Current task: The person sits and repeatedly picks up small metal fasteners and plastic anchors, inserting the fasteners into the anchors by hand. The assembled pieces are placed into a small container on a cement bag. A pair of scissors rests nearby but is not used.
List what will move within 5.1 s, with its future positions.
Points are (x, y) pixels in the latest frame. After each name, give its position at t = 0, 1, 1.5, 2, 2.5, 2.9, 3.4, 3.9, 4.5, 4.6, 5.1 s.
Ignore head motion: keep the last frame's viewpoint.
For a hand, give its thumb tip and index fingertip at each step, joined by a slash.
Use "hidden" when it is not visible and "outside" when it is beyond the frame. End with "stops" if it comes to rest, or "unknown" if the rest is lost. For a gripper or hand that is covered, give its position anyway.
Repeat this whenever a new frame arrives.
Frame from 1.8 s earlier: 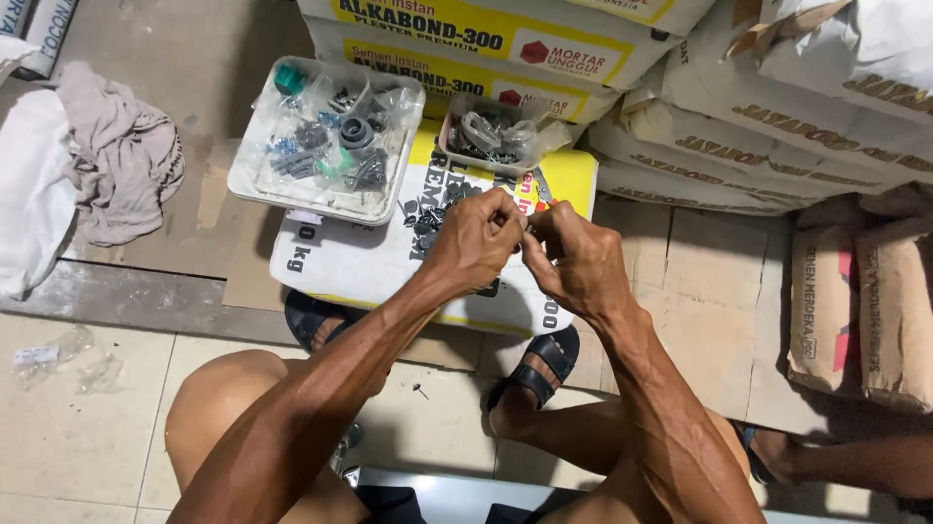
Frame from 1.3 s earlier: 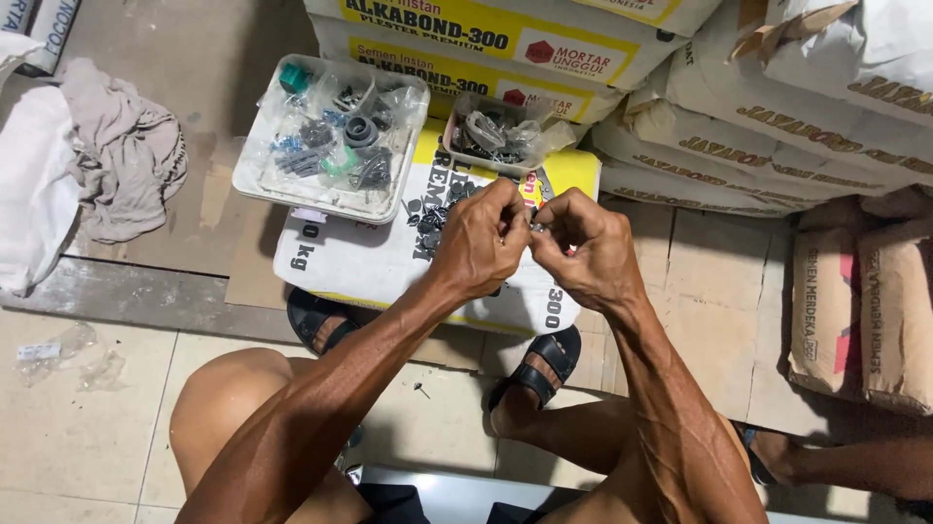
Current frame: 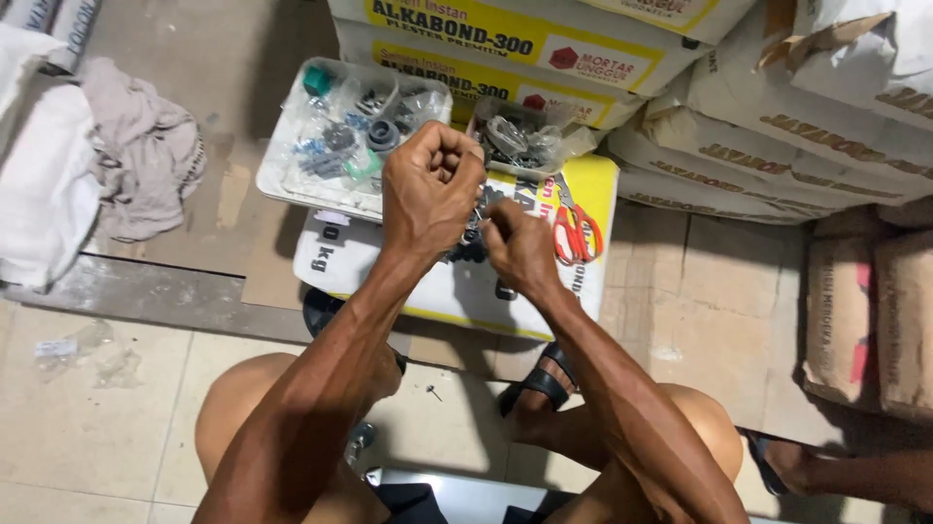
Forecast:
small metal nail with black cap: (478, 151) (482, 169) (517, 207) (495, 189) hidden hidden hidden hidden hidden hidden hidden
small metal nail with black cap: hidden hidden hidden hidden hidden hidden (542, 213) (565, 227) (550, 233) (562, 226) (589, 225)
left hand: (470, 154)/(476, 156) (476, 168)/(479, 168) (511, 205)/(511, 204) (492, 193)/(487, 184) (471, 248)/(472, 245) (455, 247)/(455, 249) (547, 192)/(545, 182) (565, 219)/(550, 229) (553, 252)/(555, 243) (570, 242)/(563, 237) (492, 159)/(474, 165)
right hand: (485, 226)/(484, 216) (508, 252)/(518, 247) (520, 244)/(520, 244) (532, 234)/(528, 234) (489, 223)/(490, 218) (484, 223)/(482, 223) (548, 216)/(545, 207) (565, 235)/(563, 230) (559, 232)/(556, 230) (566, 223)/(565, 229) (713, 179)/(708, 198)

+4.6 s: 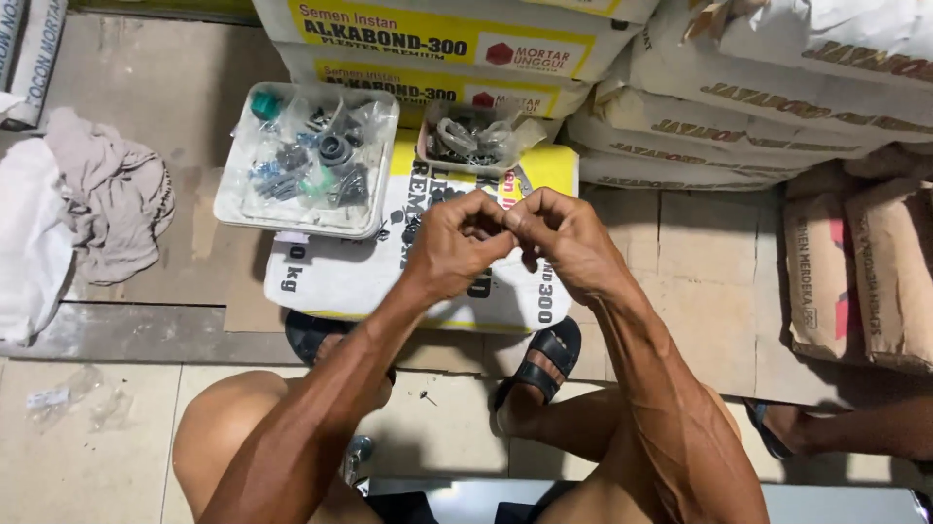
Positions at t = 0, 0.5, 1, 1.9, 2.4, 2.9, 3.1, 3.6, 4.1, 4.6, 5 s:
small metal nail with black cap: (506, 220) (533, 215) (559, 211) (524, 227) (501, 227) (502, 231) (499, 217) (504, 216) hidden hidden hidden
small black plastic anchor: hidden hidden (448, 223) (495, 217) (487, 221) (499, 230) (496, 215) (502, 213) hidden hidden hidden
left hand: (515, 234)/(508, 230) (433, 161)/(417, 169) (441, 228)/(448, 218) (493, 224)/(492, 212) (480, 216)/(478, 209) (494, 229)/(504, 228) (485, 211)/(495, 210) (507, 206)/(505, 198) (407, 182)/(410, 183) (387, 177)/(391, 181) (391, 193)/(396, 195)
right hand: (509, 216)/(511, 222) (643, 157)/(639, 176) (566, 191)/(565, 201) (535, 229)/(522, 226) (509, 233)/(502, 231) (515, 233)/(508, 234) (508, 230)/(500, 224) (502, 235)/(501, 196) (454, 225)/(458, 223) (416, 235)/(424, 224) (391, 233)/(396, 229)

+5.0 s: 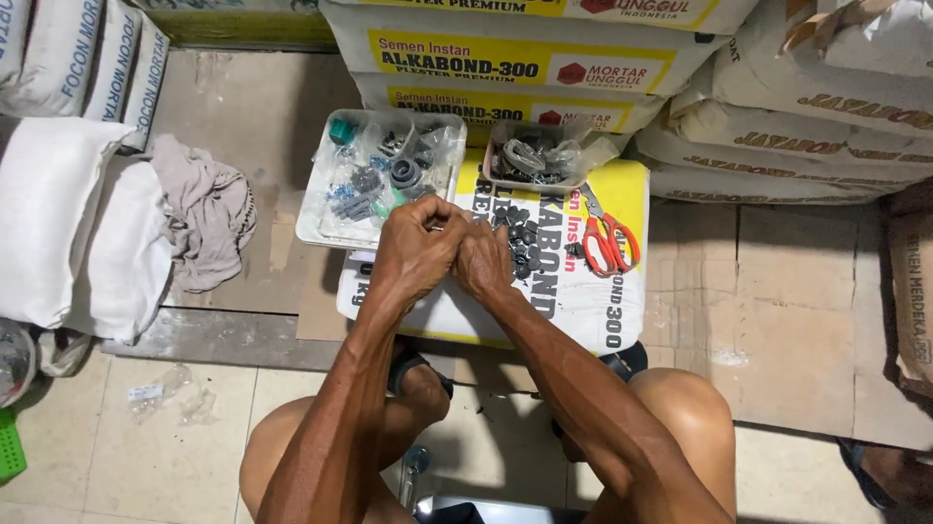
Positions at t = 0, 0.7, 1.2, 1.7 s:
small metal fastener: hidden (614, 259) (598, 267) (564, 271)
left hand: (463, 222)/(467, 224) (532, 275)/(528, 274) (527, 278)/(524, 281) (526, 279)/(521, 284)
right hand: (454, 255)/(459, 251) (623, 236)/(619, 232) (593, 263)/(583, 252) (564, 277)/(562, 269)

